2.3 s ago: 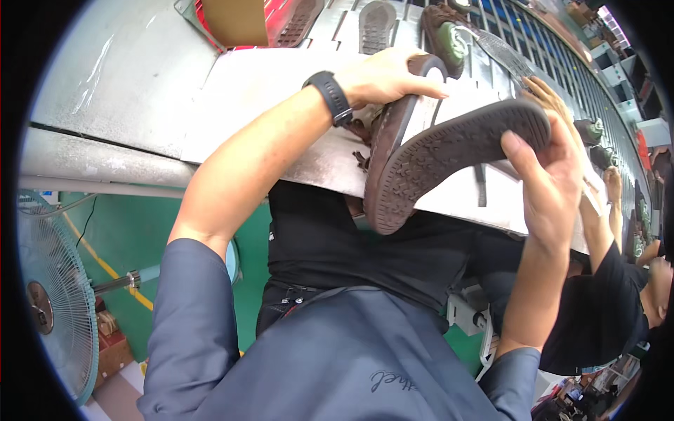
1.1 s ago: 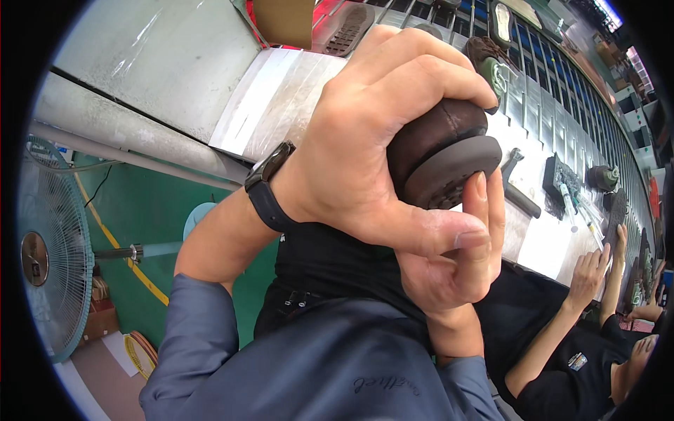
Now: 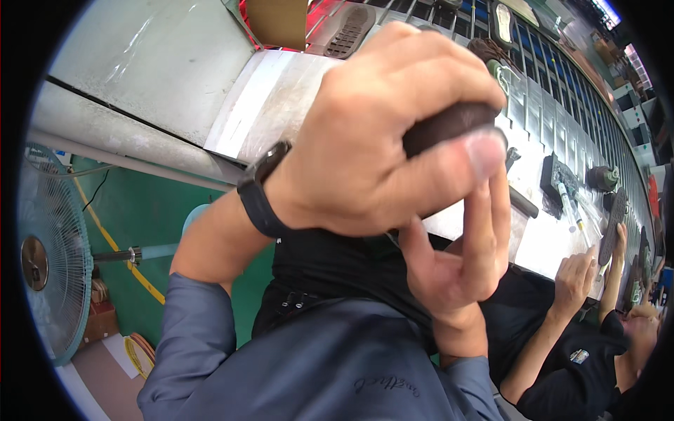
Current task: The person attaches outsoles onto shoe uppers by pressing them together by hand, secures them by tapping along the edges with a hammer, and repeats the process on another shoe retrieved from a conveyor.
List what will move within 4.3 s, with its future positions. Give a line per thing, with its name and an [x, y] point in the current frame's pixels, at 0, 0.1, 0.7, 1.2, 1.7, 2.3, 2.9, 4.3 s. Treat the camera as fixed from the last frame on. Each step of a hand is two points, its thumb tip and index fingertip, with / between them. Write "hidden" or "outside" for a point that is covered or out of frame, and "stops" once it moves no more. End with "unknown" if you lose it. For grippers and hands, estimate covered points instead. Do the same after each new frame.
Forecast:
brown shoe upper on green last: [444, 126] [421, 139] [429, 123] [417, 122] [403, 126] [403, 128] [388, 142] [401, 150]
dark brown rubber outsole: [499, 142] [464, 130] [467, 122] [452, 124] [436, 123] [434, 124] [414, 129] [432, 136]
left hand: [481, 152]/[482, 82] [481, 46]/[479, 55] [475, 4]/[476, 46] outside/[449, 35] [446, 5]/[425, 40] outside/[425, 38] [394, 28]/[376, 55] [457, 39]/[435, 55]
right hand: [412, 201]/[464, 157] [429, 177]/[492, 114] [457, 120]/[489, 63] [457, 59]/[467, 37] [436, 73]/[452, 52] [425, 73]/[441, 58] [425, 196]/[451, 133] [410, 190]/[423, 122]

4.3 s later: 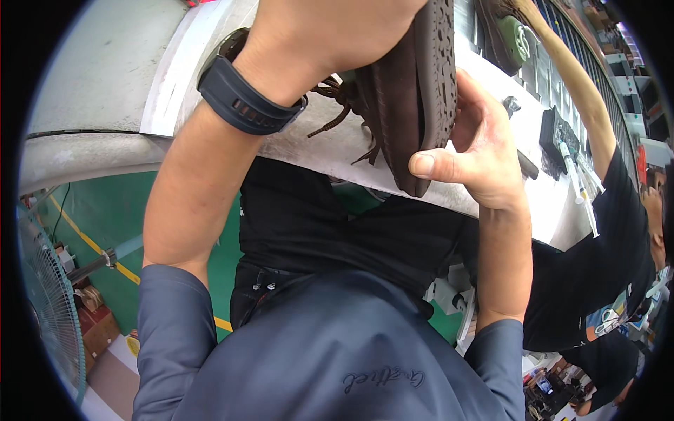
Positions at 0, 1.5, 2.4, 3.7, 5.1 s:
brown shoe upper on green last: [392, 105] [404, 109] [294, 64] [326, 115] [368, 113]
dark brown rubber outsole: [438, 84] [447, 96] [319, 117] [330, 151] [391, 127]
left hand: outside outside [345, 195]/outside [297, 180]/[304, 99] [374, 69]/[369, 39]
right hand: [405, 160]/[417, 64] [424, 68]/[458, 36] [350, 117]/[405, 59] [358, 145]/[369, 121] outside/[389, 5]

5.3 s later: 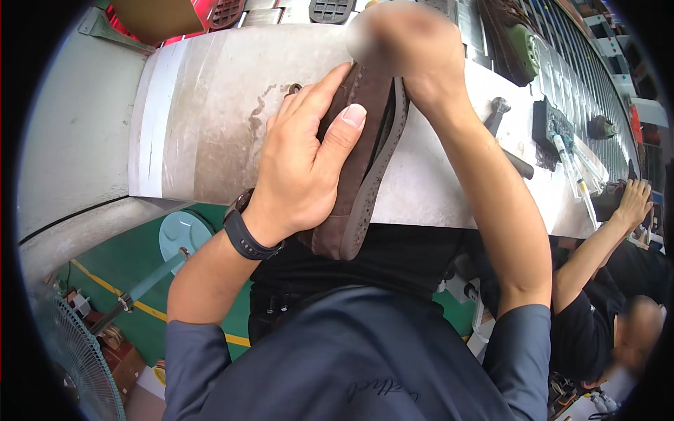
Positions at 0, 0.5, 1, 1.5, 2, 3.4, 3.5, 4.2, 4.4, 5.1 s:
brown shoe upper on green last: [356, 153] [356, 153] [354, 157] [357, 159] [359, 154] [355, 141] [357, 141] [372, 147] [376, 158] [379, 141]
dark brown rubber outsole: [379, 160] [380, 166] [379, 166] [377, 169] [380, 162] [380, 153] [383, 152] [405, 145] [405, 148] [410, 138]
cobbler's hammer: [503, 142] [503, 142] [503, 142] [503, 142] [503, 142] [503, 142] [503, 142] [505, 153] [562, 183] [491, 234]
left hand: [357, 109]/[345, 68] [362, 105]/[349, 67] [364, 105]/[350, 66] [365, 99]/[359, 60] [362, 104]/[352, 65] [377, 161]/[335, 72] [377, 159]/[334, 73] [403, 170]/[351, 68] [388, 137]/[350, 70] [400, 136]/[348, 67]
right hand: [376, 10]/[369, 37] [363, 28]/[374, 29] [370, 26]/[378, 34] [378, 19]/[373, 28] [417, 11]/[381, 29] [380, 158]/[367, 29] [383, 154]/[374, 29] [492, 144]/[484, 108] [562, 201]/[544, 131] [433, 250]/[430, 223]

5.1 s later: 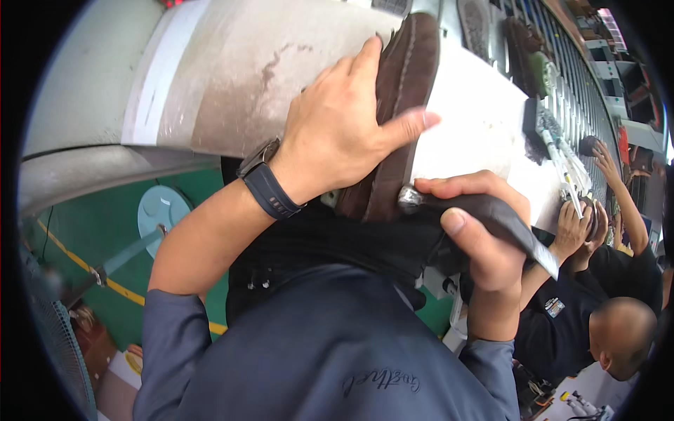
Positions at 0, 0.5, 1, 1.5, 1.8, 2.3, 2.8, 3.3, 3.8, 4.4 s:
brown shoe upper on green last: [392, 111] [514, 91] [507, 216] [385, 132] [404, 145] [406, 145] [403, 149] [396, 144] [381, 138] [373, 141]
dark brown rubber outsole: [421, 111] [552, 109] [535, 225] [419, 129] [430, 141] [427, 143] [423, 146] [419, 141] [409, 128] [404, 129]
cobbler's hammer: [484, 216] [580, 220] [602, 307] [474, 262] [473, 271] [488, 254] [471, 252] [487, 250] [491, 248] [485, 283]
left hand: [413, 107]/[371, 41] [495, 166]/[566, 2] [474, 199]/[583, 161] [392, 193]/[455, 167] [415, 184]/[454, 168] [421, 178]/[455, 170] [420, 180]/[447, 172] [419, 179]/[446, 171] [418, 185]/[440, 179] [409, 186]/[431, 184]
right hand: [442, 210]/[439, 185] [599, 228]/[581, 158] [608, 343]/[601, 260] [492, 251]/[479, 231] [458, 263]/[468, 242] [477, 257]/[473, 230] [476, 250]/[467, 230] [486, 256]/[478, 225] [475, 253]/[468, 219] [454, 269]/[461, 234]

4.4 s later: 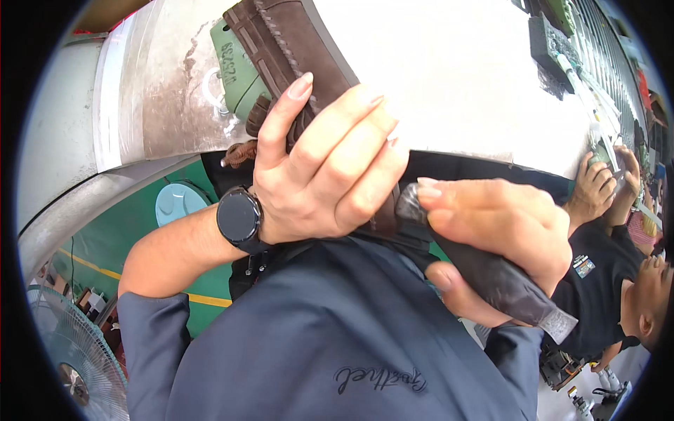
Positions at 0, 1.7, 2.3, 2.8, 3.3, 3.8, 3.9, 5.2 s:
brown shoe upper on green last: [305, 100] [296, 90] [302, 87] [262, 97] [140, 94] outside outside outside
dark brown rubber outsole: [345, 74] [355, 81] [361, 72] [306, 106] [123, 74] outside outside hidden
cobbler's hammer: [487, 268] [568, 125] outside outside [468, 5] stops
left hand: [372, 145]/[393, 139] [361, 149]/[367, 123] [370, 168]/[371, 145] [319, 197]/[280, 160] [53, 209]/[86, 97] [266, 108]/[263, 59] [281, 105]/[281, 62] unknown
right hand: [437, 257]/[444, 207] [507, 105]/[472, 63] outside outside [362, 57]/[318, 55] outside outside outside

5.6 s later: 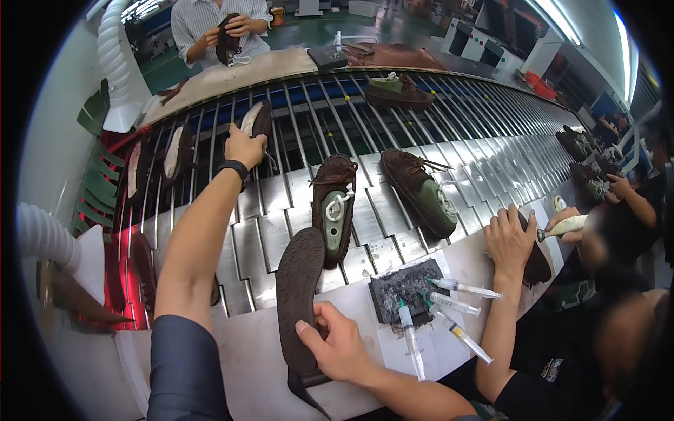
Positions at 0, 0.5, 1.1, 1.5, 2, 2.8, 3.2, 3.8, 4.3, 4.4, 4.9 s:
dark brown rubber outsole: [300, 300] [293, 313] [315, 366] [308, 372] [312, 373] outside outside outside outside outside outside
brown shoe upper on green last: [254, 126] [157, 373] [175, 398] outside [223, 418] outside hidden outside outside outside outside
left hand: [258, 136]/[231, 127] [164, 396]/[128, 375] [185, 373]/[169, 343] outside outside outside/[136, 405] unknown
right hand: [297, 322]/[301, 317] [298, 338]/[292, 325] [314, 382]/[303, 359] [342, 363]/[294, 355] [359, 369]/[300, 362] outside/[279, 412] outside outside outside outside outside/[225, 420]

